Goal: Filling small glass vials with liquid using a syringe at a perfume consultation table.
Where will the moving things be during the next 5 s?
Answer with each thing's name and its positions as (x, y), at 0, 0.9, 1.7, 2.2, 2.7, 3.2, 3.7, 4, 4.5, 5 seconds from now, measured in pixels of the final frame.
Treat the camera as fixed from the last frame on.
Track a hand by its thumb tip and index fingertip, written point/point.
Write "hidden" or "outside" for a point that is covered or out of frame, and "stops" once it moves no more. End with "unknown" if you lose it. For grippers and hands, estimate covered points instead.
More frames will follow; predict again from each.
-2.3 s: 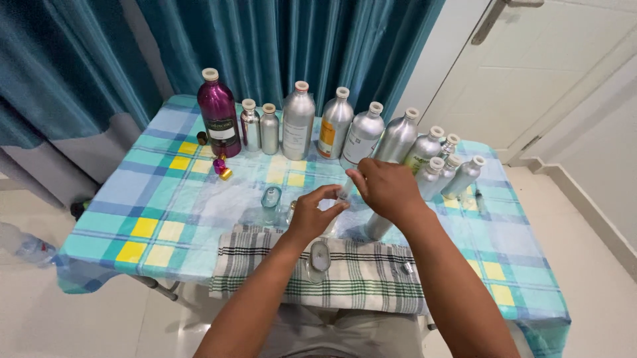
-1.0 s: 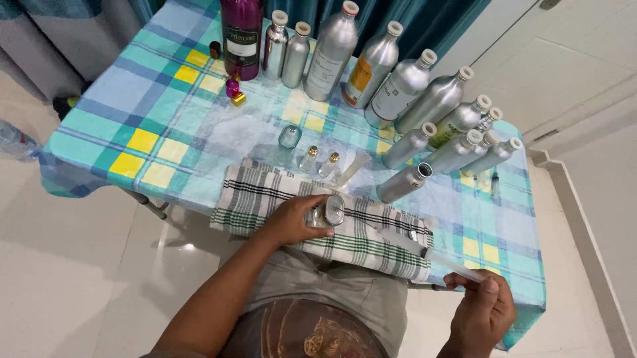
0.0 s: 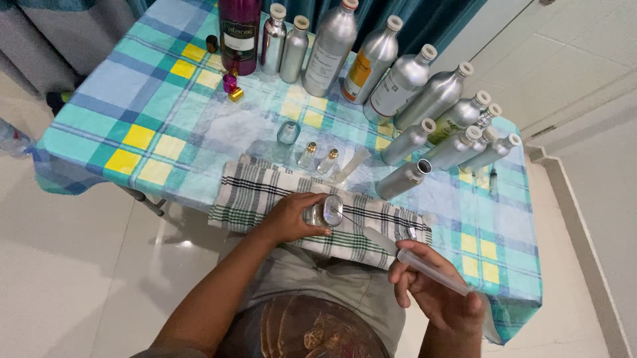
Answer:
clear plastic syringe with needle: (402, 255) (391, 254) (390, 247) (446, 187) (416, 151) (373, 146) (377, 148) (380, 150) (384, 152) (389, 151)
translucent plastic measuring cylinder: (350, 166) (350, 166) (350, 166) (350, 166) (350, 166) (350, 166) (355, 174) (362, 176) (365, 177) (369, 176)
left hand: (328, 236)/(327, 196) (327, 238)/(327, 194) (328, 237)/(327, 194) (327, 233)/(325, 196) (328, 234)/(326, 194) (358, 158)/(355, 129) (379, 152)/(381, 144) (384, 156)/(385, 146) (386, 159)/(386, 144) (386, 161)/(388, 146)
right hand: (473, 299)/(399, 244) (420, 280)/(397, 254) (414, 266)/(400, 252) (492, 201)/(475, 186) (447, 144)/(431, 135) (378, 126)/(390, 133) (374, 142)/(388, 148) (382, 139)/(398, 148) (391, 137)/(405, 148) (395, 135)/(412, 147)

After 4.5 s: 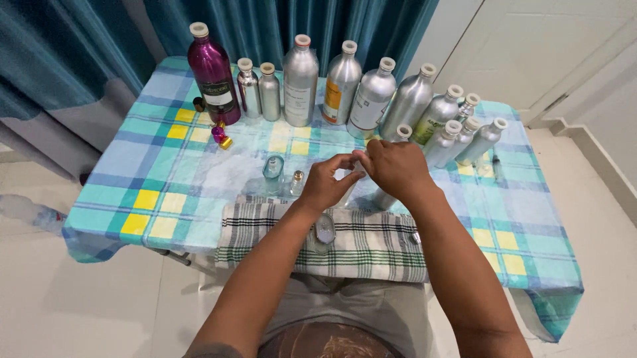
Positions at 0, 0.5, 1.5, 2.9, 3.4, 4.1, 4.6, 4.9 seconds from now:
clear plastic syringe with needle: (358, 167) (362, 165) (366, 166) (396, 250) (387, 252) (382, 252) (380, 252) (374, 248)
left hand: (361, 174)/(358, 159) (361, 176)/(360, 161) (359, 182)/(356, 158) (216, 200)/(202, 188) (192, 205)/(176, 191) (198, 213)/(180, 200) (203, 207)/(176, 187) (201, 200)/(171, 179)
right hand: (360, 152)/(378, 159) (363, 149)/(384, 157) (356, 176)/(383, 139) (386, 252)/(452, 266) (381, 254)/(435, 266) (381, 257)/(417, 267) (380, 258)/(406, 264) (384, 258)/(396, 259)

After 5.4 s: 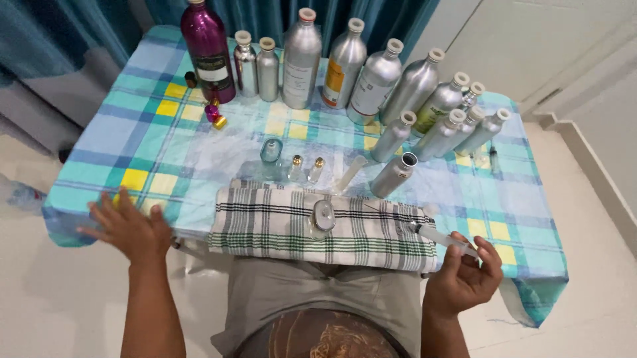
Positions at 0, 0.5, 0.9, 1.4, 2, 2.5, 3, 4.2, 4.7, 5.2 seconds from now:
clear plastic syringe with needle: (440, 238) (408, 235) (384, 228) (383, 224) (384, 226) (382, 225) (383, 225) (383, 224) (383, 225) (401, 232)
clear oval glass perfume bottle: (321, 219) (321, 219) (321, 219) (311, 210) (315, 210) (304, 209) (240, 164) (255, 157) stops
translucent plastic measuring cylinder: (349, 174) (349, 174) (349, 174) (349, 174) (349, 174) (349, 174) (349, 174) (352, 178) (344, 208) (347, 209)
left hand: (150, 201)/(120, 187) (170, 241)/(130, 227) (330, 245)/(303, 195) (320, 231)/(312, 197) (325, 230)/(313, 196) (319, 228)/(309, 198) (257, 184)/(242, 160) (363, 176)/(357, 169) (351, 214)/(346, 202) (332, 235)/(331, 191)
right hand: (458, 248)/(478, 252) (402, 243)/(418, 245) (378, 243)/(383, 236) (379, 244)/(383, 237) (381, 243)/(383, 235) (380, 244)/(383, 236) (380, 244)/(383, 236) (381, 244)/(384, 236) (383, 244)/(385, 236) (327, 290)/(345, 257)

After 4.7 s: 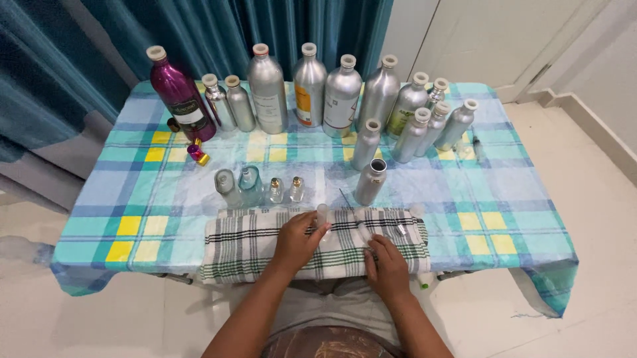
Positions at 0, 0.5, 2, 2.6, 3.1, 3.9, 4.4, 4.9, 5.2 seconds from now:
clear plastic syringe with needle: (364, 232) (360, 237) (360, 237) (360, 237) (360, 237) (388, 239) (449, 179) (402, 142) (385, 146)
left hand: (328, 226)/(323, 215) (283, 250)/(280, 209) (252, 269)/(242, 203) (251, 257)/(261, 195) (259, 242)/(271, 194) (313, 198)/(326, 212) (351, 154)/(353, 165) (401, 168)/(396, 153) (393, 156)/(387, 153)
right hand: (368, 251)/(369, 242) (294, 305)/(307, 270) (279, 301)/(304, 283) (277, 297)/(292, 280) (282, 295)/(302, 280) (402, 259)/(394, 240) (476, 185)/(473, 180) (400, 146)/(402, 131) (390, 145)/(387, 128)

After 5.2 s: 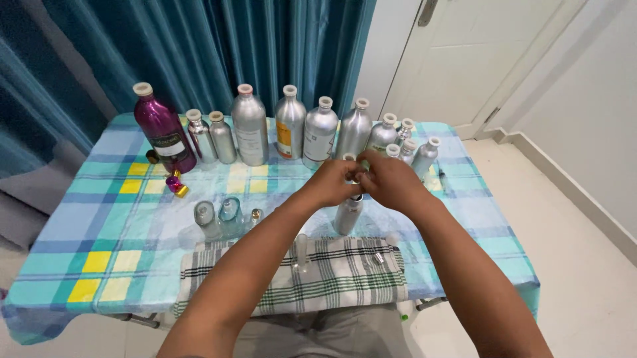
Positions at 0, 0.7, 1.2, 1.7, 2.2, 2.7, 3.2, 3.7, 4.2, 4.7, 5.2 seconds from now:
clear plastic syringe with needle: (360, 179) (364, 179) (369, 175) (373, 168) (428, 245) (403, 247) (397, 262) (391, 252) (382, 249) stops
left hand: (368, 188)/(362, 185) (370, 187)/(363, 180) (373, 189)/(365, 179) (373, 188)/(367, 173) (298, 258)/(283, 232) (305, 260)/(302, 247) (306, 264)/(306, 244) stops
right hand: (364, 178)/(361, 163) (369, 171)/(367, 153) (376, 165)/(379, 145) (382, 158)/(384, 149) (503, 254)/(497, 253) (459, 252)/(453, 252) (464, 275)/(389, 248) (457, 251)/(392, 245) (435, 244)/(389, 243) (425, 246)/(394, 244) (415, 245)/(397, 241)

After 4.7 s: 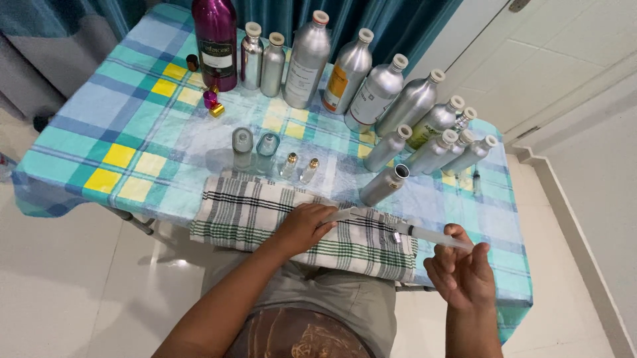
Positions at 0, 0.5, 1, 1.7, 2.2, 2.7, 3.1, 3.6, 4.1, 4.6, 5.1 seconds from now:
clear plastic syringe with needle: (426, 235) (426, 233) (480, 200) (422, 159) (417, 155) (417, 159) (418, 161) (421, 163) (430, 162) (504, 222) (443, 243)
left hand: (335, 226)/(338, 210) (334, 225)/(337, 209) (338, 231)/(332, 196) (433, 176)/(432, 167) (425, 163)/(421, 158) (422, 176)/(420, 171) (423, 174)/(419, 167) (420, 176)/(421, 161) (421, 179)/(423, 163) (331, 190)/(332, 168) (336, 231)/(333, 206)
right hand: (484, 245)/(447, 233) (465, 240)/(445, 231) (519, 206)/(505, 197) (423, 145)/(430, 154) (420, 148)/(424, 160) (417, 158)/(430, 164) (424, 154)/(441, 159) (433, 155)/(453, 166) (445, 160)/(464, 166) (617, 264)/(569, 245) (517, 270)/(489, 282)

